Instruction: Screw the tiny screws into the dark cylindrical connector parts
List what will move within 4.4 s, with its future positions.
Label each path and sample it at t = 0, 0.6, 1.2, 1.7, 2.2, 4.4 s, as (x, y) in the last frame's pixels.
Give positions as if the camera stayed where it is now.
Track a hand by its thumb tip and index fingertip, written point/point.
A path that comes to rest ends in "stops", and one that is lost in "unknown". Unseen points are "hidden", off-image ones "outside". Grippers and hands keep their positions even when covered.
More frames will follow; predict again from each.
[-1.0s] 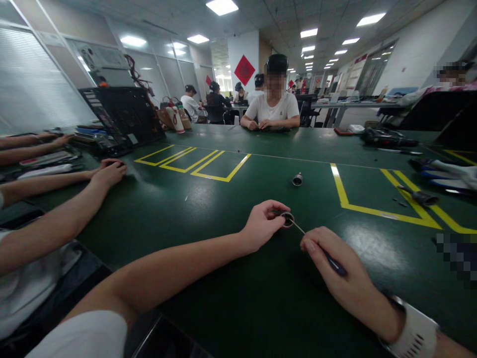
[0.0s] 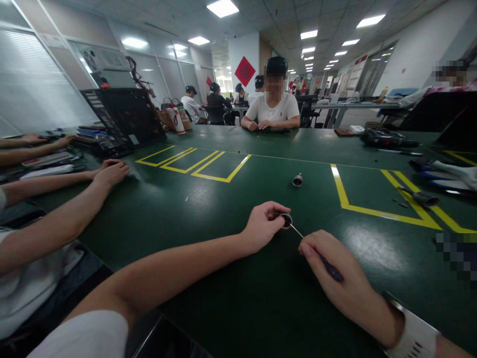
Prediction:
purple-handled screwdriver: (318, 254) (318, 253) (318, 253) (319, 254) (307, 262) hidden
dark cylindrical connector: (285, 220) (285, 220) (284, 220) (283, 220) (262, 191) (275, 175)
dark cylindrical connector: (297, 181) (297, 181) (297, 181) (297, 181) (297, 181) (303, 205)
left hand: (287, 219)/(290, 212) (287, 219)/(291, 212) (288, 220)/(291, 212) (285, 220)/(290, 213) (262, 192)/(267, 188) (308, 227)/(313, 223)
right hand: (304, 248)/(300, 257) (305, 248)/(299, 256) (306, 247)/(301, 257) (306, 251)/(300, 259) (296, 257)/(292, 269) unknown

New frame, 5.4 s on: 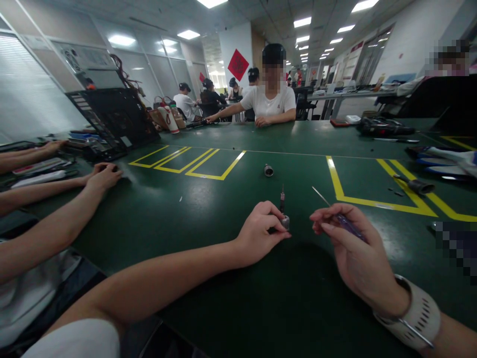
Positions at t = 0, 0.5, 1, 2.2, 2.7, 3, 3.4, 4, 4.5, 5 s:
purple-handled screwdriver: (340, 218) (329, 236) (313, 239) (318, 234) (324, 237) (323, 233) (308, 238) (298, 251) (299, 252) (298, 258)
dark cylindrical connector: (284, 220) (274, 207) (279, 212) (268, 205) (269, 217) (279, 215) stops
left hand: (289, 237)/(284, 237) (274, 205)/(273, 196) (277, 206)/(277, 201) (271, 199)/(270, 195) (278, 212)/(274, 210) (283, 212)/(283, 207) (278, 218)/(282, 202) stops
right hand: (323, 222)/(328, 213) (323, 217)/(311, 233) (303, 232)/(298, 243) (314, 220)/(311, 233) (313, 222)/(315, 240) (319, 221)/(317, 238) (296, 236)/(291, 244) (291, 250)/(279, 249) (292, 252)/(280, 252) (293, 256)/(279, 254)

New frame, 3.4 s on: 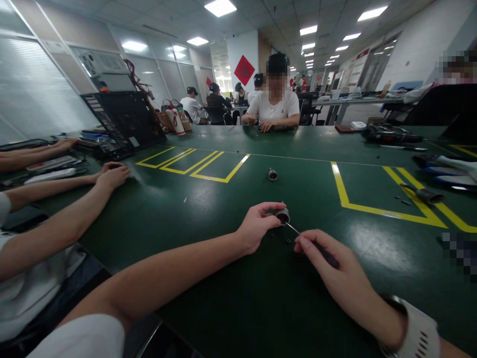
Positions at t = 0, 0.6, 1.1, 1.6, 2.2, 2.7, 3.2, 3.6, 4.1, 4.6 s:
purple-handled screwdriver: (313, 245) (302, 257) (303, 258) (302, 264) (302, 263) (304, 264) (305, 257) (314, 260) (327, 252) (322, 268)
right hand: (301, 242)/(296, 250) (295, 256)/(283, 254) (296, 258)/(284, 257) (297, 262)/(283, 259) (296, 263)/(281, 259) (299, 262)/(284, 258) (295, 255)/(288, 262) (301, 258)/(298, 271) (314, 251)/(307, 264) (308, 265)/(305, 282)

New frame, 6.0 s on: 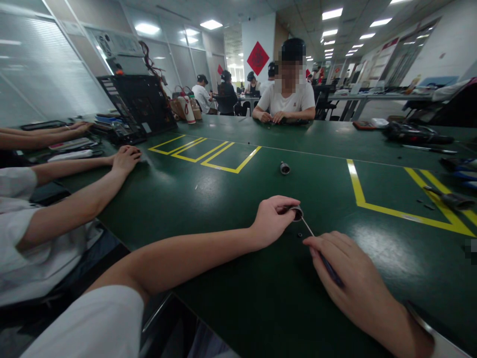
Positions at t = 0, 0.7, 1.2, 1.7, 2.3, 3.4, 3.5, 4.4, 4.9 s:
purple-handled screwdriver: (322, 256) (354, 248) (353, 248) (338, 246) (338, 248) (340, 245) (339, 245) (330, 251) (329, 252)
tiny black screw: (300, 236) (300, 236) (308, 241) hidden hidden hidden hidden hidden hidden
right hand: (315, 255)/(302, 248) (336, 246)/(329, 253) (338, 244)/(338, 263) (326, 243)/(316, 246) (325, 243)/(315, 245) (327, 242)/(318, 247) (326, 241)/(317, 246) (318, 247)/(305, 245) (318, 249)/(305, 246)

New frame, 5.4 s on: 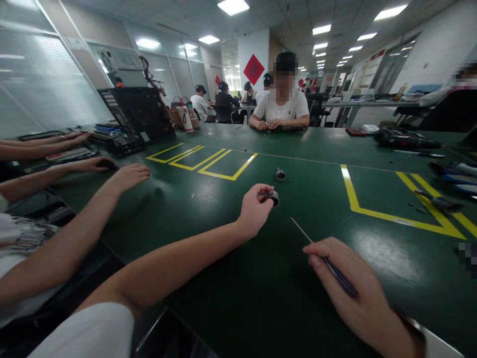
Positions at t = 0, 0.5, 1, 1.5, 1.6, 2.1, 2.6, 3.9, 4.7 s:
purple-handled screwdriver: (326, 261) (318, 255) (325, 259) (331, 261) (332, 266) (325, 281) (324, 281) (327, 250) (325, 237)
dark cylindrical connector: (280, 175) (280, 175) (287, 177) hidden hidden hidden hidden (287, 217) (290, 222)
dark cylindrical connector: (272, 198) (265, 177) hidden hidden hidden hidden hidden (311, 170) (311, 170)
left hand: (272, 201)/(274, 192) (265, 177)/(269, 174) (293, 181)/(289, 173) (324, 192)/(315, 186) (341, 202)/(331, 194) (380, 220)/(370, 210) (368, 193)/(352, 191) (298, 227)/(290, 220) (300, 231)/(292, 224)
right hand: (314, 261)/(303, 255) (307, 253)/(297, 254) (314, 258)/(302, 256) (319, 261)/(306, 254) (321, 268)/(305, 258) (319, 285)/(299, 276) (318, 286)/(297, 276) (322, 241)/(306, 245) (325, 228)/(312, 231)

